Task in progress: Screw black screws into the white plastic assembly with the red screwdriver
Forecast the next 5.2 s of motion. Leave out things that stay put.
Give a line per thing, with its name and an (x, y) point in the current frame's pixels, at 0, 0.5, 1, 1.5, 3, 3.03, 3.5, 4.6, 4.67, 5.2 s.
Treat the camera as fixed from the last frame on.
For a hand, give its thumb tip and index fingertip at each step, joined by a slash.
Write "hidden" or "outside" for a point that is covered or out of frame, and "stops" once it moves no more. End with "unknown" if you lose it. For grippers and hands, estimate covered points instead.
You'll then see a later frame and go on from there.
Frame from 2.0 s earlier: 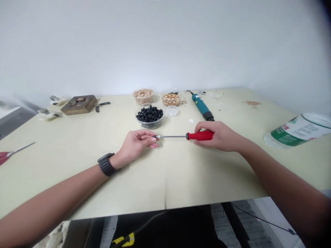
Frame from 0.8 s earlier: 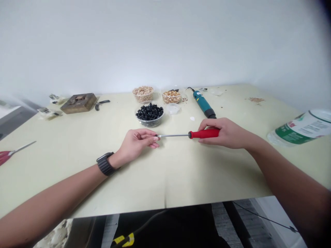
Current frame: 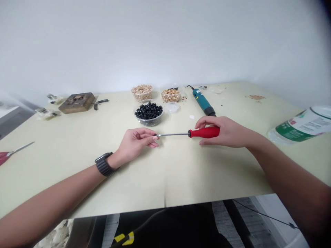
right hand: (199, 141)/(198, 132) (200, 141)/(200, 133) (200, 141)/(199, 134) (201, 140)/(197, 137) (201, 143)/(203, 137) stops

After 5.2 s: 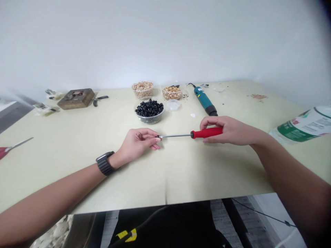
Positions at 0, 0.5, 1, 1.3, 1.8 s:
red-handled screwdriver: (199, 134) (201, 126) (194, 129) (191, 129) (189, 128)
small black screw piece: (159, 136) (153, 129) (153, 132) (153, 133) (155, 134)
left hand: (163, 140)/(160, 138) (160, 131)/(153, 129) (160, 135)/(151, 131) (160, 136)/(151, 132) (163, 138)/(154, 134)
right hand: (203, 141)/(202, 135) (202, 129)/(203, 130) (196, 133)/(198, 132) (193, 134)/(192, 130) (191, 130)/(191, 124)

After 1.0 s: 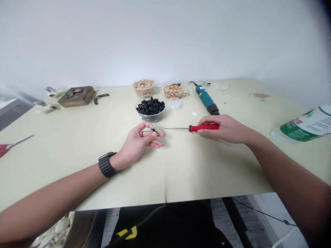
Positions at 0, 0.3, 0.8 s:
right hand: (198, 132)/(200, 131) (195, 132)/(194, 129) (193, 129)/(192, 123)

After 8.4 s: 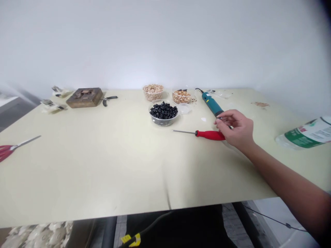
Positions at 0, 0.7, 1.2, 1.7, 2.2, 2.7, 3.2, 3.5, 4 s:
small black screw piece: (218, 118) (226, 118) (214, 122) (184, 139) (183, 138) (182, 136) (183, 138) (184, 140) (184, 141)
white plastic assembly: hidden (177, 143) (175, 140) (172, 140) stops
right hand: (217, 121)/(218, 118) (223, 122)/(225, 118) (212, 125)/(211, 124) (185, 142)/(180, 138) (184, 141)/(181, 137) (184, 139)/(178, 135) (185, 141)/(177, 136) (184, 147)/(176, 138) (183, 145)/(178, 138)

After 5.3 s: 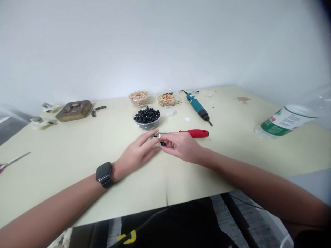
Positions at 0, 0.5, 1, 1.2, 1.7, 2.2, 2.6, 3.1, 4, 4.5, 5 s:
small black screw piece: (162, 143) (160, 146) (159, 146) (159, 147) (154, 145) (153, 144) (153, 141) (152, 143) (153, 142) (152, 143) (149, 141)
white plastic assembly: (156, 138) (156, 140) (157, 140) (158, 140) (159, 140) (161, 144) stops
left hand: (156, 150)/(162, 139) (156, 149)/(163, 141) (156, 151)/(161, 143) (155, 151)/(160, 144) (153, 148)/(152, 144) (155, 147)/(152, 143) (156, 146)/(152, 140) (156, 146)/(152, 142) (155, 145)/(153, 142) (155, 146)/(153, 142) (156, 144)/(149, 141)
right hand: (161, 147)/(161, 145) (159, 149)/(163, 149) (158, 150)/(160, 149) (157, 151)/(159, 149) (157, 153)/(151, 143) (157, 150)/(151, 140) (159, 148)/(153, 139) (159, 148)/(152, 140) (162, 148)/(154, 141) (161, 148)/(155, 142) (158, 148)/(152, 140)

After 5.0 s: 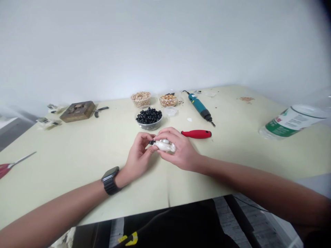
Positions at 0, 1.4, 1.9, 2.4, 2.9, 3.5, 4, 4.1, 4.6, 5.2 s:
red-handled screwdriver: (188, 134) (188, 134) (188, 134) (188, 134) (188, 134) (188, 134) (186, 134) (187, 133) (192, 122) (182, 127)
small black screw piece: (152, 142) (150, 140) (149, 140) (149, 140) (149, 141) (147, 141) (138, 134) (135, 131) (130, 127) (138, 137)
white plastic assembly: (164, 145) (163, 143) (162, 144) (161, 145) (161, 145) (160, 146) (150, 138) (147, 137) (141, 133) (146, 148)
left hand: (158, 145)/(152, 142) (155, 143)/(151, 139) (154, 143)/(150, 139) (154, 145)/(148, 139) (155, 144)/(148, 140) (153, 143)/(147, 140) (144, 135)/(138, 133) (141, 133)/(135, 131) (135, 129)/(131, 127) (142, 140)/(141, 136)
right hand: (160, 149)/(155, 141) (159, 149)/(152, 138) (157, 150)/(151, 139) (157, 151)/(151, 139) (157, 151)/(151, 139) (156, 152)/(150, 139) (181, 131)/(182, 128) (185, 136)/(187, 132) (190, 128)/(189, 126) (181, 130)/(176, 127)

